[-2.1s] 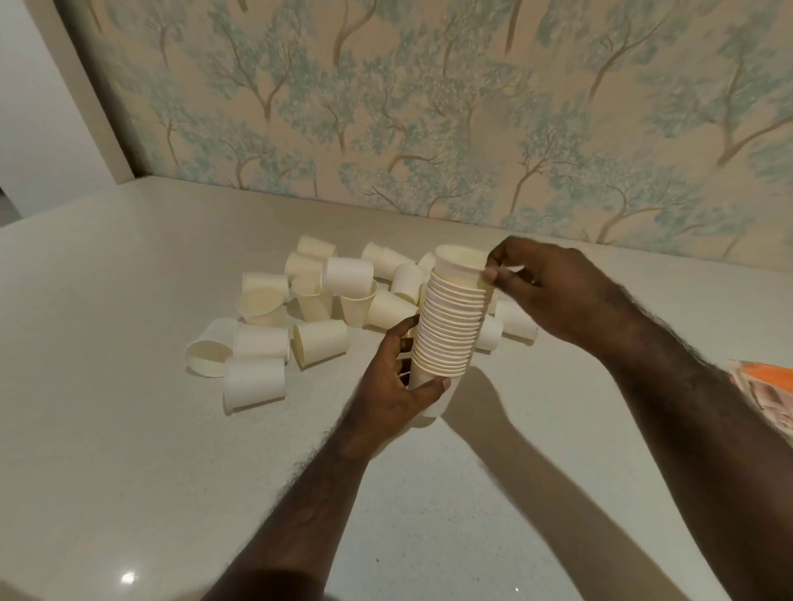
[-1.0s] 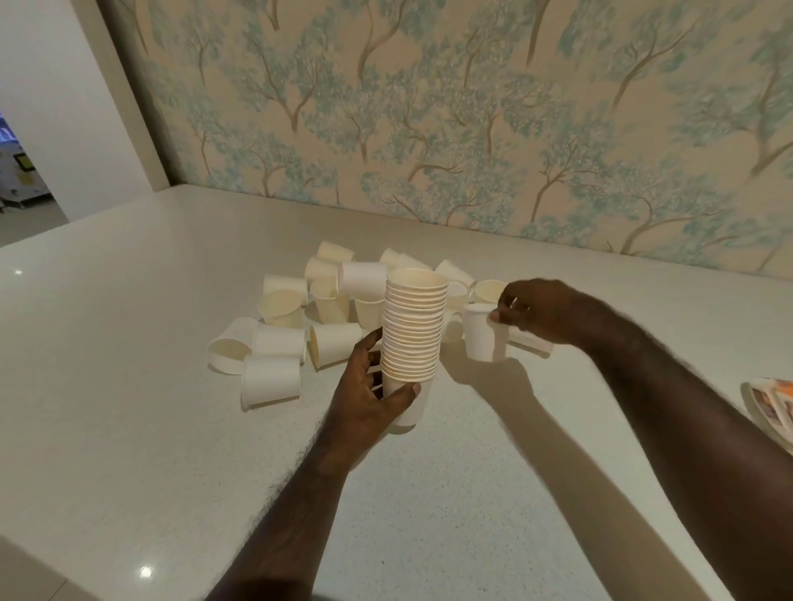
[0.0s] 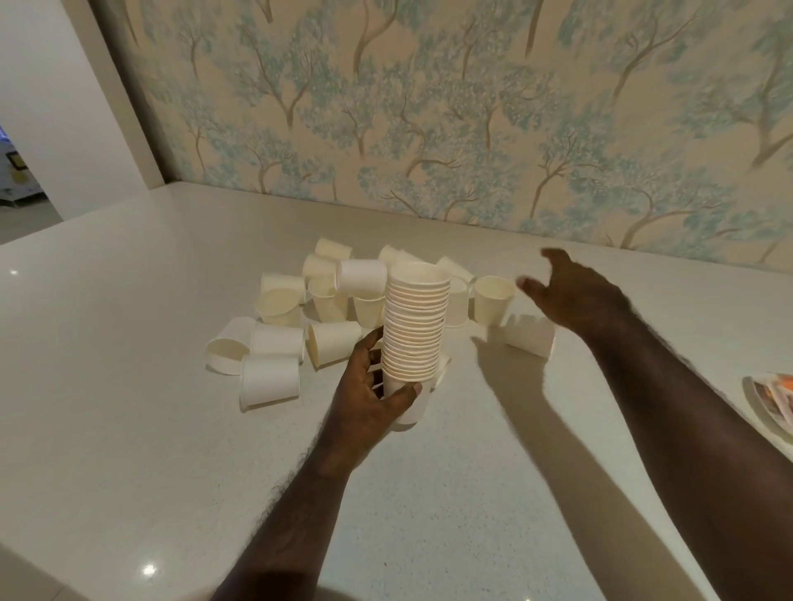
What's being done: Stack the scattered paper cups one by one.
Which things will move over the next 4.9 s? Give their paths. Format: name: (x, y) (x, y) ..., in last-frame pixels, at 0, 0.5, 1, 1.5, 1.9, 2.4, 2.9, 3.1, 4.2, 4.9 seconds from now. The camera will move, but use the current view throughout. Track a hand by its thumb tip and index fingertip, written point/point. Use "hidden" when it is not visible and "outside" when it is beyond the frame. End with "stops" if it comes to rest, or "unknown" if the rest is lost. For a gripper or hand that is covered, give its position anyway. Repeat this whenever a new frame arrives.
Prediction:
tall stack of paper cups: (414, 338) (407, 341) (421, 343) (376, 312) (377, 304) (422, 315) (400, 300) (397, 301) (492, 336) (642, 361)
white paper cup: (530, 336) (532, 315) (438, 240) hidden hidden hidden hidden hidden hidden hidden
white paper cup: (441, 369) (441, 369) (441, 369) (441, 369) (429, 343) (405, 208) hidden hidden hidden hidden
white paper cup: (492, 300) (492, 300) (492, 300) (492, 300) (492, 300) (492, 300) (492, 300) (487, 296) (535, 235) hidden
left hand: (422, 386)/(387, 329) (415, 386)/(382, 331) (423, 386)/(395, 328) (381, 356)/(355, 303) (376, 347)/(355, 295) (415, 356)/(399, 299) (399, 345)/(379, 296) (395, 345)/(376, 298) (482, 383)/(469, 322) (617, 373)/(593, 329)
right hand: (517, 276)/(543, 253) (540, 323)/(559, 296) (489, 236)/(481, 222) (444, 320)/(446, 286) (426, 340)/(437, 323) (459, 222)/(468, 232) (488, 319)/(499, 288) (499, 305)/(509, 299) (560, 232)/(556, 230) (689, 375)/(701, 296)

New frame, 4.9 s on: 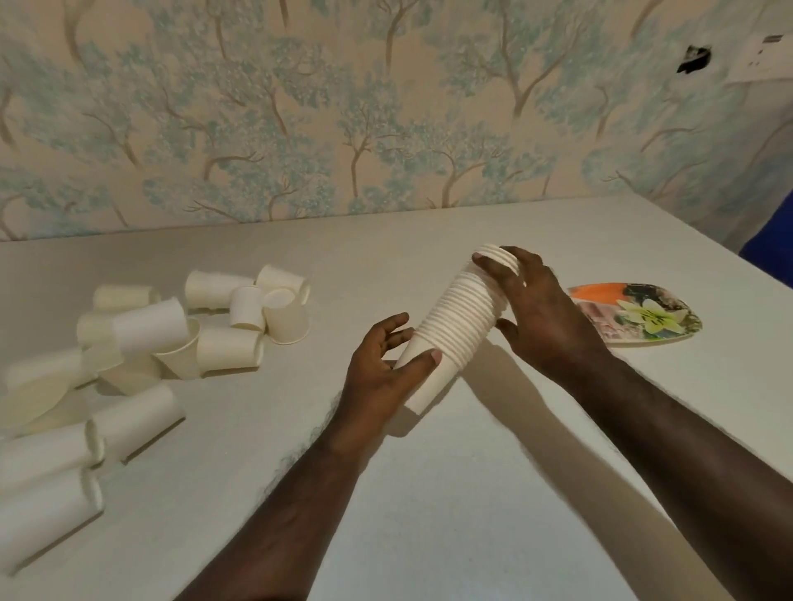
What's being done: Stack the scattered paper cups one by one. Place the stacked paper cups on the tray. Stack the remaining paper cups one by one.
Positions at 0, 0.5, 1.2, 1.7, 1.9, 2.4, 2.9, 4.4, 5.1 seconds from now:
tall stack of paper cups: (456, 327) (555, 288) (622, 265) (614, 265) (614, 265) hidden hidden hidden hidden
white paper cup: outside outside outside outside outside outside outside (26, 453) (20, 429)
white paper cup: (45, 515) (45, 515) (45, 515) (45, 515) (45, 515) (42, 521) (40, 526) (33, 396) (73, 377)
left hand: (435, 351)/(407, 311) (564, 265)/(525, 248) (654, 229)/(636, 184) (572, 250)/(549, 193) (451, 304)/(427, 249) (111, 389)/(58, 332) outside outside (17, 461)/(21, 370)
right hand: (496, 325)/(482, 254) (554, 328)/(574, 287) (579, 303)/(596, 288) (617, 315)/(677, 264) (630, 285)/(691, 245) (328, 359)/(349, 312) (10, 553)/outside outside (9, 429)/(20, 388)

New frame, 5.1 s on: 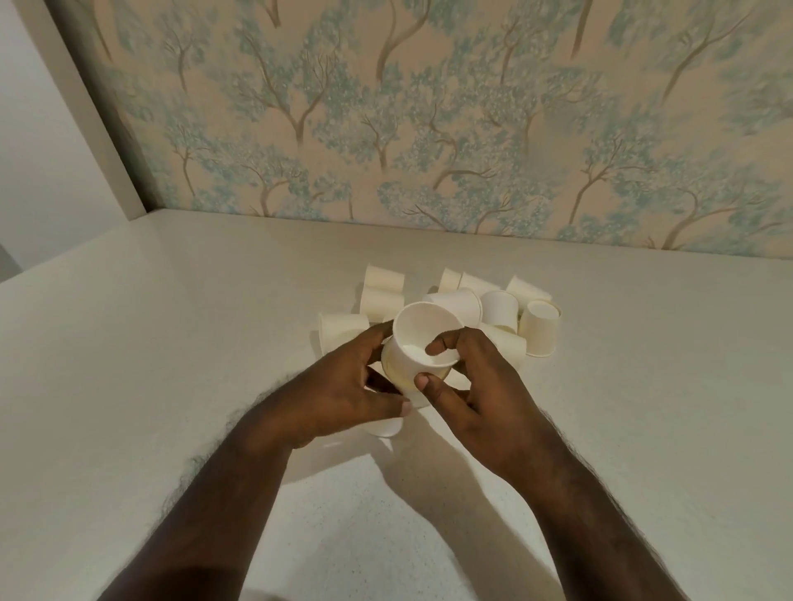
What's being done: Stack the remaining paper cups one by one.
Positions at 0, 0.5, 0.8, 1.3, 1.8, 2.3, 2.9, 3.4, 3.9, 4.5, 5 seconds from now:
white paper cup: (399, 377) (390, 361) (356, 306) (352, 304) (388, 320) (361, 301) (369, 308) (374, 308) (364, 306) (382, 313) (359, 304)
white paper cup: (424, 342) (390, 316) hidden hidden hidden hidden hidden hidden hidden hidden hidden
white paper cup: (385, 425) (385, 425) (384, 411) (433, 339) (422, 271) hidden hidden hidden hidden hidden hidden
white paper cup: (456, 306) (456, 306) (456, 306) (456, 306) (448, 306) (441, 305) (423, 224) (378, 267) hidden hidden hidden
white paper cup: (451, 342) (451, 342) (451, 342) (451, 342) (451, 342) (451, 342) (451, 342) (451, 342) (448, 323) (396, 266) hidden
white paper cup: (437, 389) (437, 389) (437, 389) (437, 389) (437, 389) (437, 389) (437, 389) (437, 389) (437, 389) (437, 389) (450, 456)
left hand: (417, 405)/(419, 327) (398, 353)/(385, 304) (361, 298)/(333, 255) (360, 296)/(316, 247) (414, 334)/(388, 276) (377, 301)/(338, 242) (388, 309)/(353, 256) (395, 307)/(350, 244) (379, 301)/(338, 248) (405, 313)/(363, 251) (376, 300)/(333, 247)
right hand: (423, 376)/(433, 343) (414, 373)/(455, 297) (376, 423)/(380, 373) (464, 324)/(467, 314) (447, 246)/(443, 234) (451, 309)/(477, 281) (462, 222)/(460, 199) (416, 272)/(402, 257) (465, 307)/(463, 302) (416, 268)/(411, 266) (450, 467)/(401, 426)

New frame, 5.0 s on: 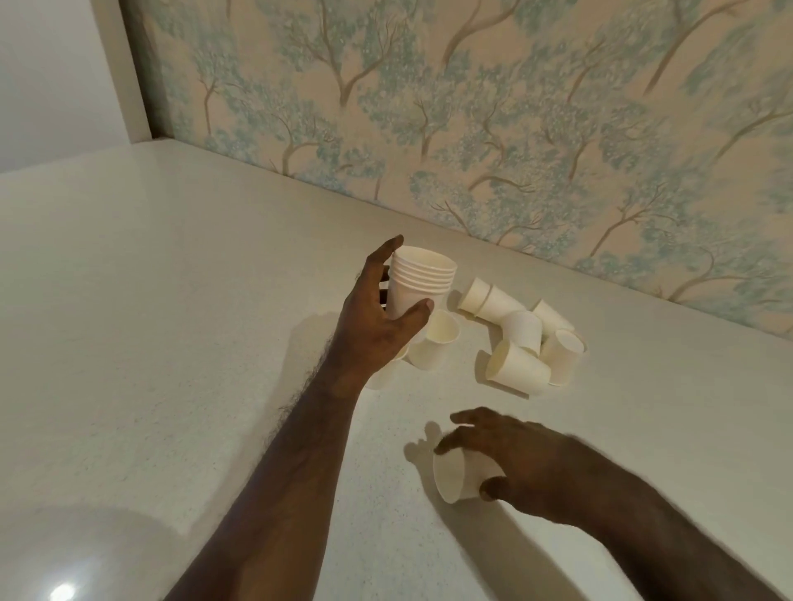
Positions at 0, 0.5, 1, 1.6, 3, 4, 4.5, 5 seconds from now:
white paper cup: (410, 302) (430, 314) (390, 290) (351, 283) (379, 302) (309, 274) (392, 298) (467, 348)
white paper cup: (466, 473) (536, 219) hidden hidden hidden hidden hidden hidden
white paper cup: (383, 373) (383, 373) (383, 373) (436, 261) hidden hidden hidden hidden
white paper cup: (432, 340) (432, 340) (432, 340) (432, 340) (459, 212) hidden hidden hidden
white paper cup: (363, 318) (363, 318) (363, 318) (363, 318) hidden (359, 322) (489, 198) hidden
left hand: (431, 302)/(396, 236) (452, 321)/(431, 248) (406, 291)/(365, 221) (372, 283)/(328, 224) (401, 309)/(367, 240) (332, 269)/(271, 222) (416, 303)/(375, 240) (491, 357)/(462, 282)
right hand: (477, 490)/(434, 438) (574, 230)/(572, 228) (442, 311)/(452, 275) (469, 272)/(465, 263) (491, 230)/(493, 208) (367, 332)/(354, 316) (523, 218)/(517, 218) (544, 344)/(548, 302)

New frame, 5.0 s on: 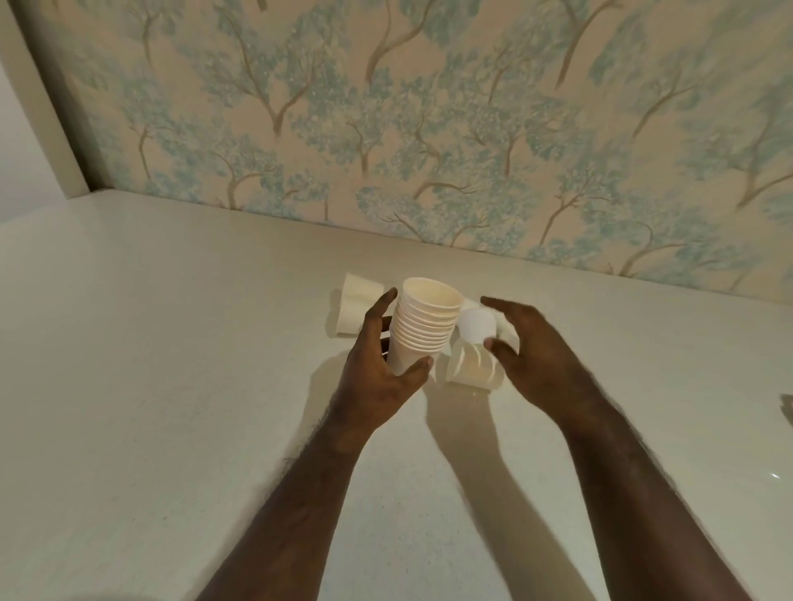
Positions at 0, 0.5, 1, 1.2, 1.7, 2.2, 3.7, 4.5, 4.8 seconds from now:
white paper cup: (410, 356) (401, 356) (386, 349) (385, 350) (355, 337) (285, 322) (290, 327) (367, 334) (391, 348)
white paper cup: (475, 367) (468, 365) (462, 332) (465, 257) (362, 275) hidden hidden hidden hidden
white paper cup: (363, 289) (363, 289) (363, 289) (363, 289) (363, 289) (363, 289) (349, 295) (393, 244) (415, 279)
left hand: (435, 361)/(396, 292) (422, 358)/(384, 296) (407, 350)/(367, 291) (408, 352)/(369, 292) (376, 334)/(332, 280) (310, 313)/(247, 279) (314, 317)/(256, 286) (389, 336)/(343, 285) (415, 349)/(369, 292)
right hand: (486, 339)/(484, 297) (464, 383)/(462, 337) (476, 326)/(481, 326) (498, 258)/(500, 261) (391, 272)/(394, 257) (348, 331)/(334, 291) (362, 303)/(337, 271) (414, 238)/(419, 239) (465, 269)/(458, 251)

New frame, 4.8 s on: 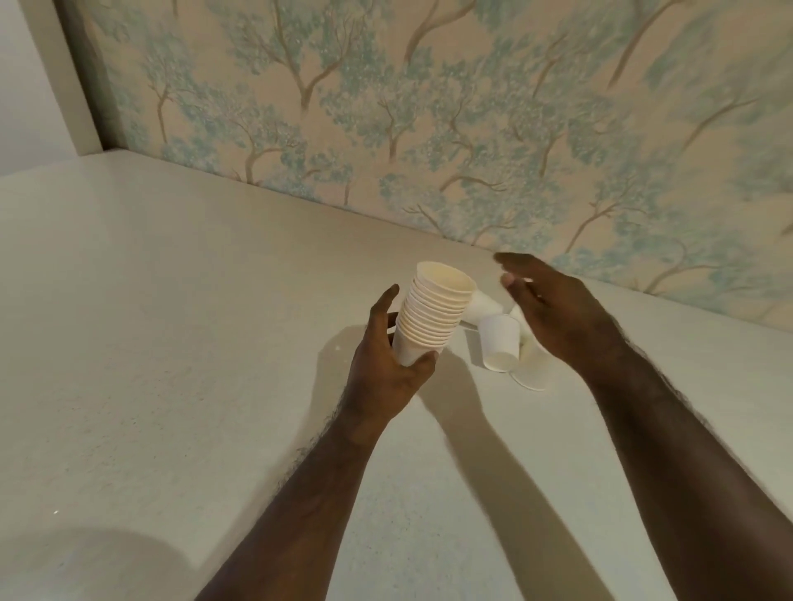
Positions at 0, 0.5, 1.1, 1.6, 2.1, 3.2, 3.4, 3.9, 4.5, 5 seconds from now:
white paper cup: (414, 351) (426, 354) (419, 353) (418, 351) (419, 353) (421, 361) (421, 360) (416, 359) (401, 351) (366, 336)
white paper cup: (534, 364) (535, 363) (541, 363) (584, 401) (612, 439) hidden hidden hidden hidden hidden
white paper cup: (499, 342) (499, 342) (499, 342) (499, 342) (499, 342) (499, 342) (527, 353) (522, 336) (422, 280) hidden
left hand: (439, 355)/(396, 288) (451, 358)/(408, 292) (444, 354)/(402, 292) (443, 352)/(399, 292) (444, 353)/(401, 294) (447, 366)/(409, 302) (446, 364)/(410, 302) (442, 363)/(405, 301) (429, 354)/(382, 292) (391, 334)/(343, 284)
right hand: (505, 274)/(496, 254) (524, 365)/(540, 335) (537, 355)/(557, 363) (575, 389)/(595, 376) (595, 414)/(611, 419) (543, 278)/(552, 253) (531, 348)/(547, 322) (543, 318)/(536, 308) (442, 291)/(434, 281) (453, 323)/(443, 265)

